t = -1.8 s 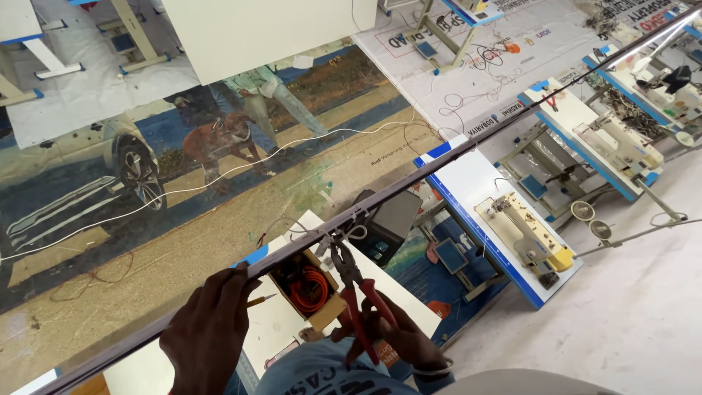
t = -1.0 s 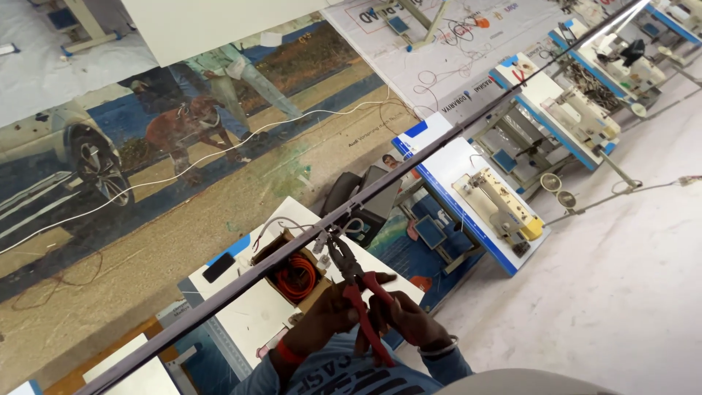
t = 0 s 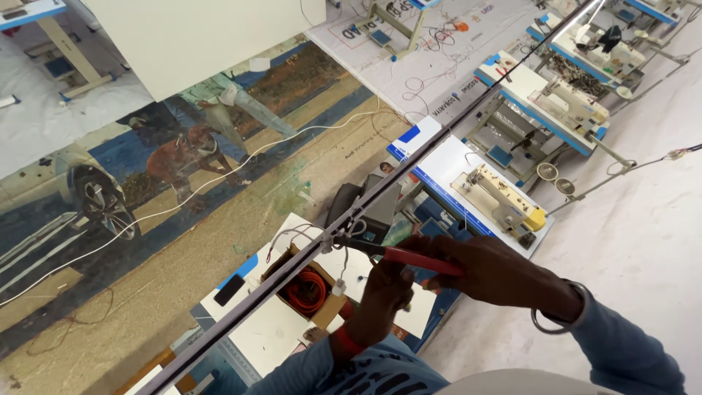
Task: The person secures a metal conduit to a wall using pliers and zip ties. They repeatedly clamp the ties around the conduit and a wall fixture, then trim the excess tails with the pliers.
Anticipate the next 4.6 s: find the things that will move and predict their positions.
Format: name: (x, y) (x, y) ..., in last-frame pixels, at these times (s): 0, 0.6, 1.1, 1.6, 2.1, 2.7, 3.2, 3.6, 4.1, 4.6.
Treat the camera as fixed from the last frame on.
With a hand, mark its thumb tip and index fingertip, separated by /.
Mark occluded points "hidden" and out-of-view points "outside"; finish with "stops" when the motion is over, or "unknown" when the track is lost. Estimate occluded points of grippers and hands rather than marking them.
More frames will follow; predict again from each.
red-handled pliers: (393, 255) (391, 228) (392, 220) (402, 237) (560, 136) (430, 209) (406, 247) (370, 306) (364, 280) (397, 270)
small yellow screwdriver: hidden (386, 249) (343, 256) (299, 263) (257, 270) (261, 310) (246, 319) (250, 320) (256, 321) (243, 318)
left hand: (410, 270)/(417, 243) (419, 243)/(419, 257) (273, 292)/(267, 270) (260, 288)/(264, 270) (264, 295)/(264, 283) (246, 290)/(244, 280) (235, 295)/(224, 288) (233, 288)/(230, 288) (234, 292)/(235, 295) (232, 289)/(223, 293)
right hand: (427, 287)/(417, 250) (448, 221)/(441, 200) (458, 234)/(429, 199) (453, 253)/(459, 260) (559, 192)/(546, 167) (424, 243)/(415, 227) (415, 279)/(405, 249) (414, 319)/(379, 304) (409, 293)/(369, 281) (412, 294)/(399, 282)

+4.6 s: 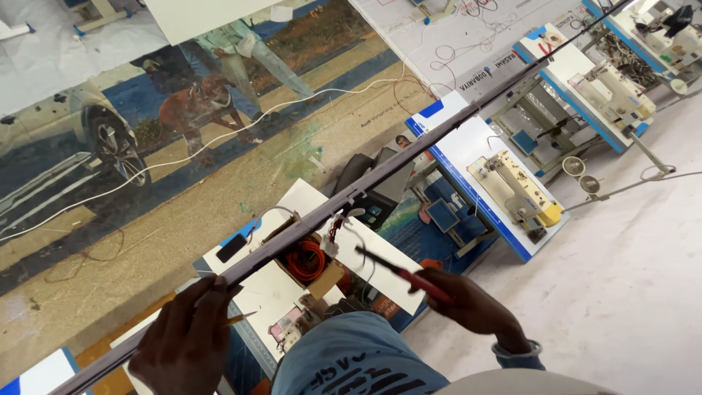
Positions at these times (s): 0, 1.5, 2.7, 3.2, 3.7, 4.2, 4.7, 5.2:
red-handled pliers: (408, 275) (422, 293) (445, 232) (422, 232) (415, 225) (399, 218) stops
small yellow screwdriver: (237, 318) (228, 314) (231, 313) (230, 310) (225, 311) (226, 317) (237, 316) (232, 312)
left hand: (228, 286)/(218, 289) (228, 293)/(217, 291) (224, 298)/(213, 299) (224, 301)/(214, 296) (218, 298)/(208, 300) (224, 316)/(212, 303) (225, 316)/(218, 308) (234, 306)/(217, 302)
right hand: (422, 304)/(409, 288) (450, 320)/(425, 283) (462, 259)/(450, 229) (460, 245)/(448, 224) (442, 235)/(432, 212) (418, 214)/(407, 201) (407, 212)/(405, 198) (412, 229)/(402, 214)

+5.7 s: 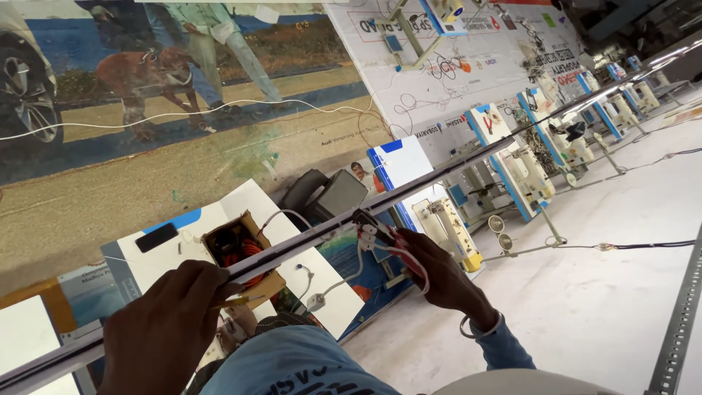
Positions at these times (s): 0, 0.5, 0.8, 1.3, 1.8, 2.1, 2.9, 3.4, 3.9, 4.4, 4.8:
red-handled pliers: (393, 238) (395, 241) (390, 246) (382, 250) (383, 253) (391, 256) (382, 246) (376, 247) (381, 244) (376, 244) (377, 238)
small yellow screwdriver: (237, 301) (274, 335) (303, 315) (344, 265) (335, 252) (338, 250) (335, 257) (331, 253) (331, 253) (329, 256) (320, 260)
white connector with wires: (366, 235) (373, 214) (373, 223) (366, 232) (348, 219) (346, 217) (341, 221) (340, 223) (343, 224) (340, 229) (336, 236)
left hand: (232, 299)/(220, 282) (277, 321)/(277, 313) (302, 340)/(302, 311) (340, 283)/(347, 272) (328, 270)/(340, 262) (332, 269)/(342, 266) (335, 274)/(341, 268) (327, 274)/(335, 267) (327, 272)/(336, 266) (324, 271)/(335, 265) (320, 268)/(323, 258)
right hand: (406, 271)/(395, 240) (403, 276)/(399, 237) (400, 285)/(398, 249) (398, 289)/(393, 271) (389, 292)/(383, 265) (400, 294)/(395, 253) (388, 271)/(383, 241) (388, 274)/(380, 246) (386, 265)/(388, 243) (376, 253)/(388, 226) (378, 258)/(383, 231)

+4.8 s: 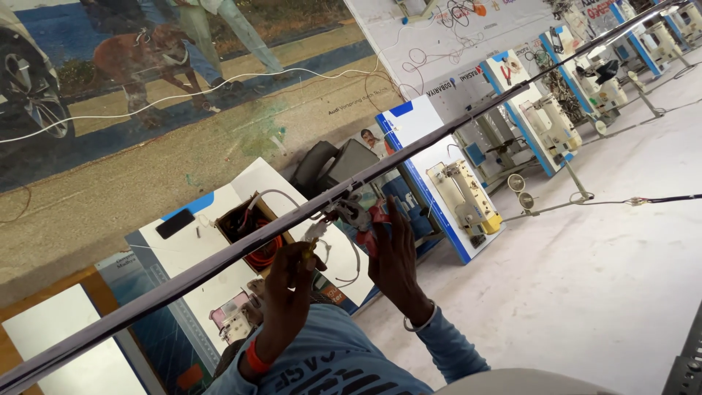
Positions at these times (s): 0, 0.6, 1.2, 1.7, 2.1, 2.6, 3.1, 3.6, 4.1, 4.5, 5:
red-handled pliers: (369, 222) (369, 232) (365, 239) (366, 242) (364, 244) (363, 245) (368, 238) (370, 230) (372, 229) (374, 234) (378, 235)
white connector with wires: (315, 232) (326, 242) (325, 245) (320, 250) (320, 249) (319, 241) (329, 226) (323, 226) (322, 225) (322, 229) (331, 227)
left hand: (308, 260)/(311, 249) (321, 262)/(326, 250) (315, 256)/(321, 245) (306, 258)/(306, 237) (314, 268)/(315, 259) (312, 266)/(312, 248) (317, 259)/(320, 245) stops
right hand: (373, 242)/(374, 215) (362, 252)/(371, 225) (362, 258)/(368, 227) (361, 263)/(369, 231) (364, 267)/(367, 233) (360, 271)/(365, 235) (359, 260)/(361, 234) (379, 253)/(375, 220) (390, 257)/(376, 223) (396, 256)/(383, 237) (389, 265)/(387, 228)

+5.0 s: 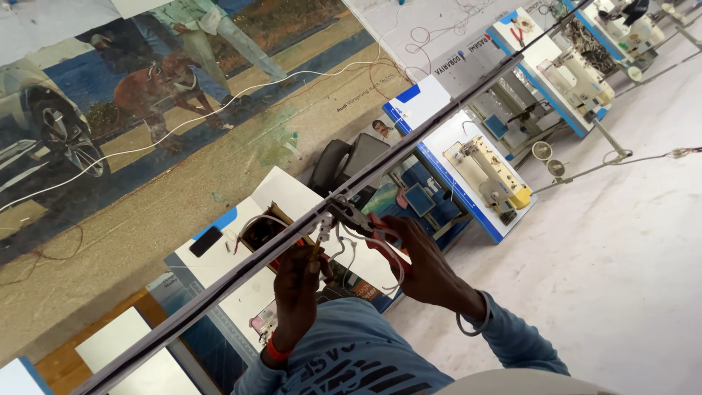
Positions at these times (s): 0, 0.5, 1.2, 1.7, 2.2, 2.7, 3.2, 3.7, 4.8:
red-handled pliers: (372, 230) (375, 233) (380, 228) (373, 219) (376, 223) (373, 233) (378, 233) (373, 226) (407, 217)
small yellow screwdriver: (316, 249) (320, 248) (328, 242) (324, 250) (325, 252) (326, 239) (311, 256) (241, 247) hidden
white connector with wires: (325, 228) (333, 230) (335, 226) (325, 237) (330, 240) (345, 212) (357, 210) (331, 249) (331, 249)
left hand: (313, 264)/(316, 251) (316, 263)/(321, 254) (324, 258)/(328, 246) (322, 255)/(326, 244) (322, 257)/(328, 247) (318, 263)/(322, 253) (313, 274)/(306, 256) (276, 281)/(245, 251) (262, 286)/(247, 264)
right hand: (389, 259)/(379, 222) (380, 252)/(382, 226) (384, 253)/(393, 225) (390, 238)/(385, 207) (394, 240)/(383, 224) (364, 264)/(371, 257) (368, 265)/(381, 264) (370, 240)/(388, 210) (399, 226)/(407, 215)

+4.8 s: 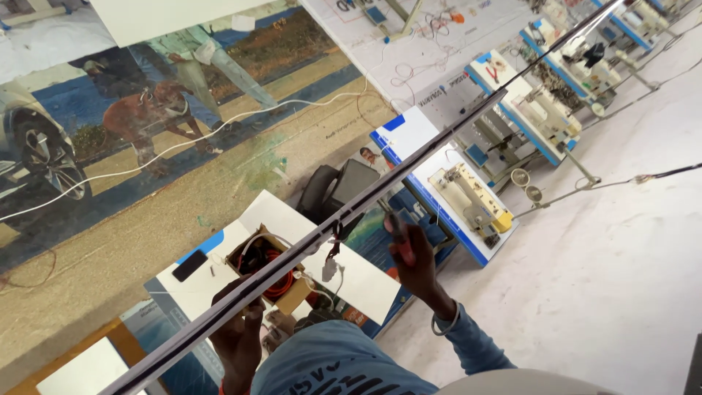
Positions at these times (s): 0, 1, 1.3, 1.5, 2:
red-handled pliers: (399, 236) (370, 256) (342, 274) (321, 286) (288, 304)
small yellow screwdriver: hidden (259, 313) (268, 312) (275, 314) hidden
left hand: (259, 305)/(244, 282) (267, 311)/(267, 301) (275, 311)/(276, 304) stops
right hand: (391, 245)/(399, 234) (365, 270)/(368, 259) (341, 289)/(345, 272) (332, 306)/(332, 283) (295, 325)/(304, 299)

